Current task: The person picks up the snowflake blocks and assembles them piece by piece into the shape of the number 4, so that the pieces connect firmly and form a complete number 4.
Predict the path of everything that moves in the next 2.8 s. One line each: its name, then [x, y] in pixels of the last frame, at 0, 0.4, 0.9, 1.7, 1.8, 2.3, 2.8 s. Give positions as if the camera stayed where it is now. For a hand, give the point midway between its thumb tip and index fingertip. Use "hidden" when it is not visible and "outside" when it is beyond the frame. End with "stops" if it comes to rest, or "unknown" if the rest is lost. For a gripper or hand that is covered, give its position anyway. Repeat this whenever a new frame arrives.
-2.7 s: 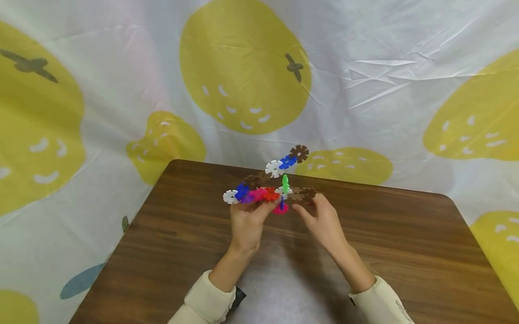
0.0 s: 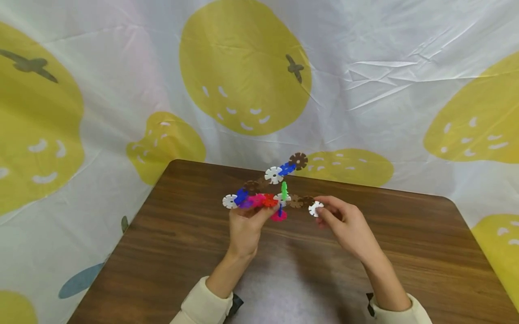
multicolored snowflake block assembly: [269, 198] [268, 200] [278, 204] [277, 205] [277, 205] [276, 207] [281, 212]
white snowflake block: [316, 209] [337, 189] [319, 187] [294, 185] [293, 186] [290, 189] [299, 197]
left hand: [278, 199] [278, 203] [286, 206] [285, 204] [284, 204] [283, 205] [288, 211]
right hand: [315, 202] [337, 188] [322, 188] [302, 186] [301, 186] [299, 188] [326, 177]

